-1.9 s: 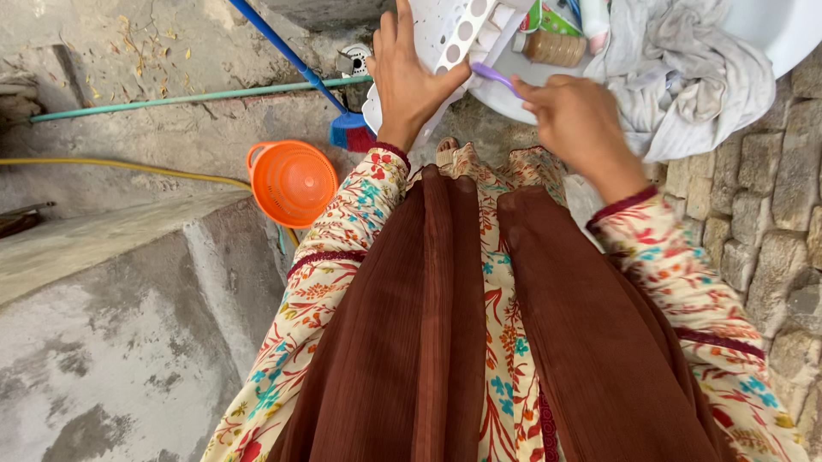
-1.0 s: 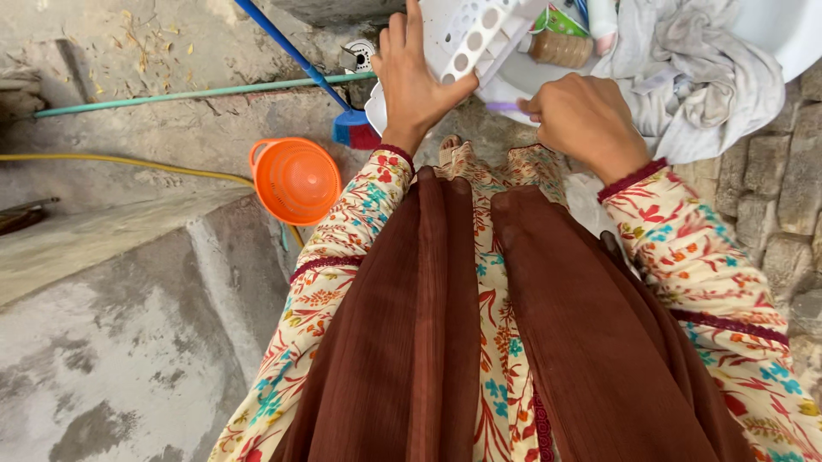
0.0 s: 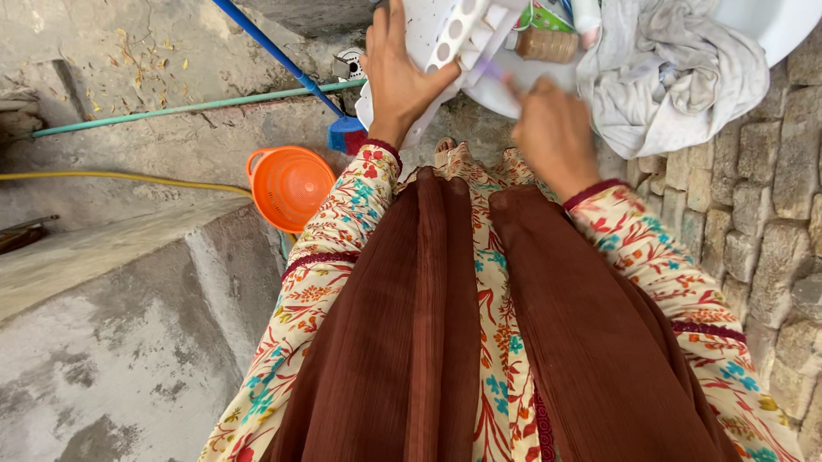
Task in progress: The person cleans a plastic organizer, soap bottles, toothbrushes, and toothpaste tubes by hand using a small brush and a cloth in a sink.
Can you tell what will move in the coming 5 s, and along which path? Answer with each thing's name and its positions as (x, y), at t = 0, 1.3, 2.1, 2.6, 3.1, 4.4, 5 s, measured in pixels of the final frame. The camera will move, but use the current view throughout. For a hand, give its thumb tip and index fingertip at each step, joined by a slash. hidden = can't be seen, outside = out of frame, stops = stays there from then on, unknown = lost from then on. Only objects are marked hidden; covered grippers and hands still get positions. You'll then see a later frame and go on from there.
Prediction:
purple toothbrush: (498, 74) (517, 80) (518, 66) (524, 67) (530, 62) (521, 77) (518, 56)
left hand: (457, 64)/outside (458, 70)/(408, 12) (464, 94)/(420, 6) (459, 92)/outside (469, 88)/(410, 1) (470, 90)/outside (463, 89)/outside
right hand: (532, 115)/(508, 77) (553, 106)/(527, 87) (540, 86)/(525, 70) (554, 101)/(530, 75) (549, 109)/(532, 59) (539, 99)/(522, 74) (543, 94)/(529, 52)

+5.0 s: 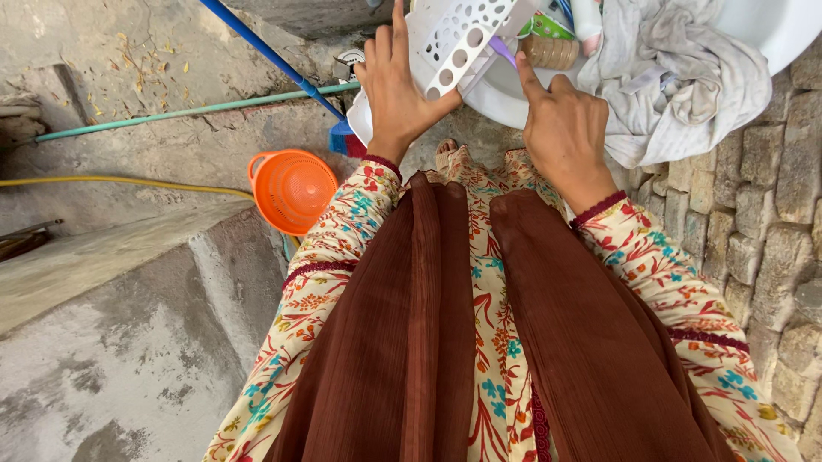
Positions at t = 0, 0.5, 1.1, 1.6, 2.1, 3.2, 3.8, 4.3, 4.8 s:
purple toothbrush: (512, 59) (523, 82) (492, 60) (504, 49) (515, 79) (515, 70) (511, 76) (506, 58) (520, 86)
left hand: (458, 93)/(393, 1) (457, 98)/(409, 3) (455, 82)/outside (452, 88)/outside (456, 91)/outside (450, 92)/outside (449, 94)/outside (430, 82)/outside (444, 81)/outside
right hand: (539, 97)/(523, 55) (537, 94)/(530, 89) (492, 88)/(494, 53) (533, 94)/(517, 51) (529, 99)/(514, 78) (541, 96)/(524, 71) (559, 89)/(530, 76) (540, 83)/(511, 59) (536, 110)/(526, 86)

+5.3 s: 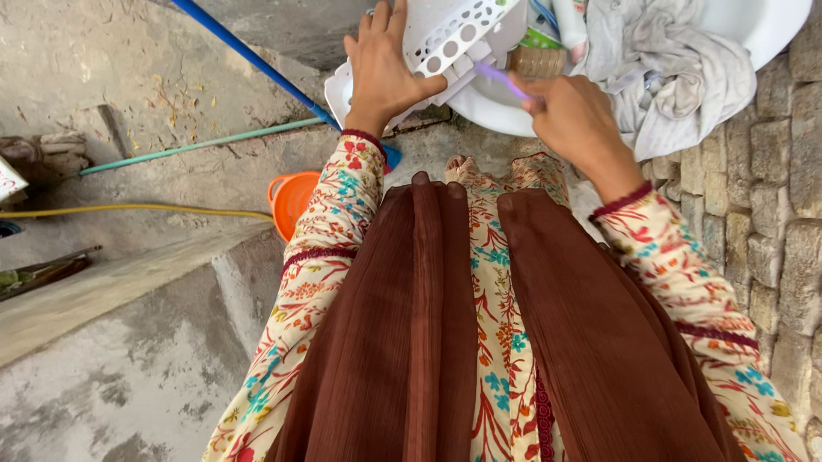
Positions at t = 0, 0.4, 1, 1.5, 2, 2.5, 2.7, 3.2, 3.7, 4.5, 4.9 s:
purple toothbrush: (507, 83) (470, 82) (486, 78) (504, 55) (514, 36) (512, 19) (488, 16) (495, 3) (489, 14) (497, 60) (518, 62)
left hand: (436, 80)/outside (444, 80)/outside (461, 90)/outside (446, 96)/(392, 4) (446, 99)/(390, 7) (449, 93)/outside (451, 92)/outside (466, 48)/outside (464, 52)/outside (467, 79)/outside (449, 64)/outside
right hand: (529, 103)/(514, 81) (521, 126)/(500, 80) (520, 131)/(512, 88) (512, 123)/(497, 84) (520, 112)/(505, 93) (534, 109)/(517, 87) (522, 104)/(492, 73) (532, 103)/(515, 70) (510, 107)/(492, 69) (519, 105)/(502, 93) (512, 109)/(496, 85)

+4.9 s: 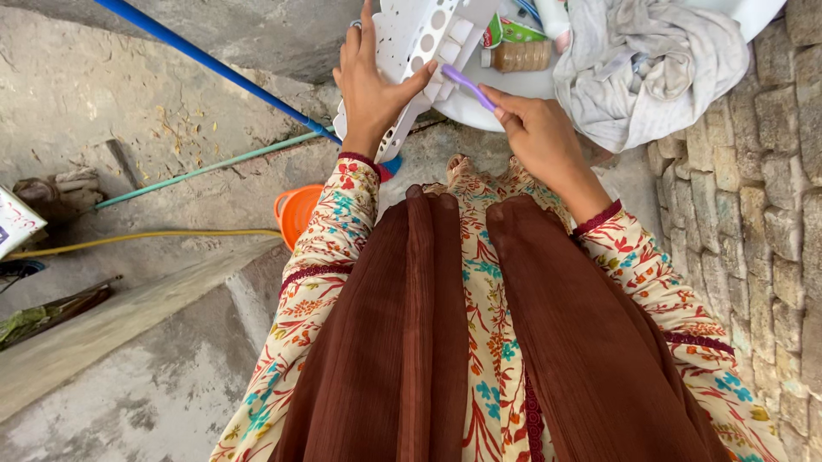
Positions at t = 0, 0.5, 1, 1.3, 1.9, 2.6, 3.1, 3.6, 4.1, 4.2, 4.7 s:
white perforated plastic organizer: (417, 58) (422, 62) (438, 66) (459, 73) (487, 72) (529, 65) (579, 69) (589, 119) (604, 99) (593, 95) (607, 96)
purple toothbrush: (473, 89) (486, 126) (657, 104) outside outside (624, 22) stops
grayish-white cloth: (650, 72) (650, 72) (650, 72) (650, 72) (650, 72) outside outside outside outside outside outside
left hand: (432, 72)/(366, 6) (445, 75)/(372, 14) (424, 61)/(392, 41) (444, 67)/(408, 56) (479, 70)/(437, 67) (526, 55)/(470, 62) (596, 55)/(517, 55) (598, 113)/(545, 117) (615, 91)/(550, 82) (593, 86)/(536, 87) (620, 96)/(550, 81)
right hand: (499, 111)/(481, 90) (524, 122)/(495, 106) (598, 131)/(563, 120) (631, 92)/(614, 89) (592, 41)/(586, 28) (685, 20)/outside (690, 5)/outside (654, 84)/(651, 80) (683, 69)/(669, 37) (688, 68)/(682, 38) (677, 82)/(667, 80)

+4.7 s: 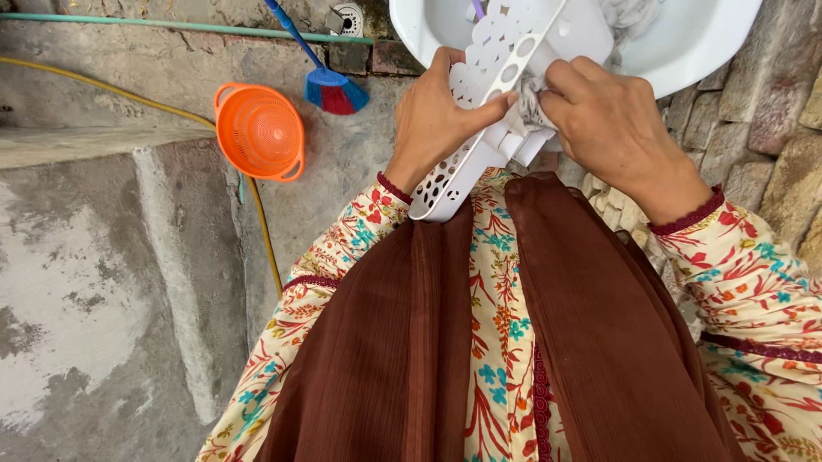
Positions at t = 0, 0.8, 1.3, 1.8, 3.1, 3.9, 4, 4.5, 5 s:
white perforated plastic organizer: (503, 98) (504, 99) (493, 72) (498, 64) (517, 61) (516, 64) (409, 38) (276, 32) (263, 33)
grayish-white cloth: (565, 83) (580, 82) (564, 98) (566, 87) outside (654, 6) (596, 22) outside (516, 72)
left hand: (510, 101)/(460, 60) (511, 103)/(459, 60) (492, 66)/(449, 25) (504, 54)/(456, 15) (498, 74)/(468, 21) (488, 84)/(457, 23) (385, 40)/outside (241, 16)/outside (217, 7)/outside
right hand: (566, 110)/(558, 104) (537, 144)/(530, 136) (579, 123)/(562, 105) (526, 136)/(521, 128) outside outside outside (393, 26)/outside (482, 157)/(471, 143)

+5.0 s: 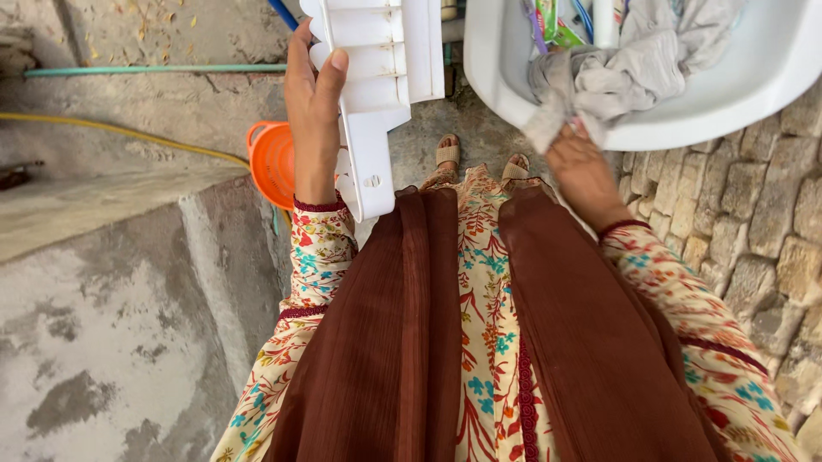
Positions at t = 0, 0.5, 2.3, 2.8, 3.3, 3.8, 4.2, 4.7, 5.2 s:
white perforated plastic organizer: (370, 74) (409, 81) (501, 21) (486, 18) (475, 14) (443, 8) (447, 13) (459, 11) outside
grayish-white cloth: (616, 74) (752, 78) (758, 81) (758, 81) (764, 73) (819, 105) (775, 117) (777, 120) (806, 134)
left hand: (339, 58)/(322, 19) (410, 71)/(367, 37) (407, 49)/(387, 17) (389, 29)/(385, 13) (383, 32)/(374, 16) (351, 29)/(358, 22) (364, 35)/(357, 25) (368, 32)/(360, 15) (480, 78)/(464, 43)
right hand: (561, 161)/(548, 148) (741, 153)/(759, 137) unknown

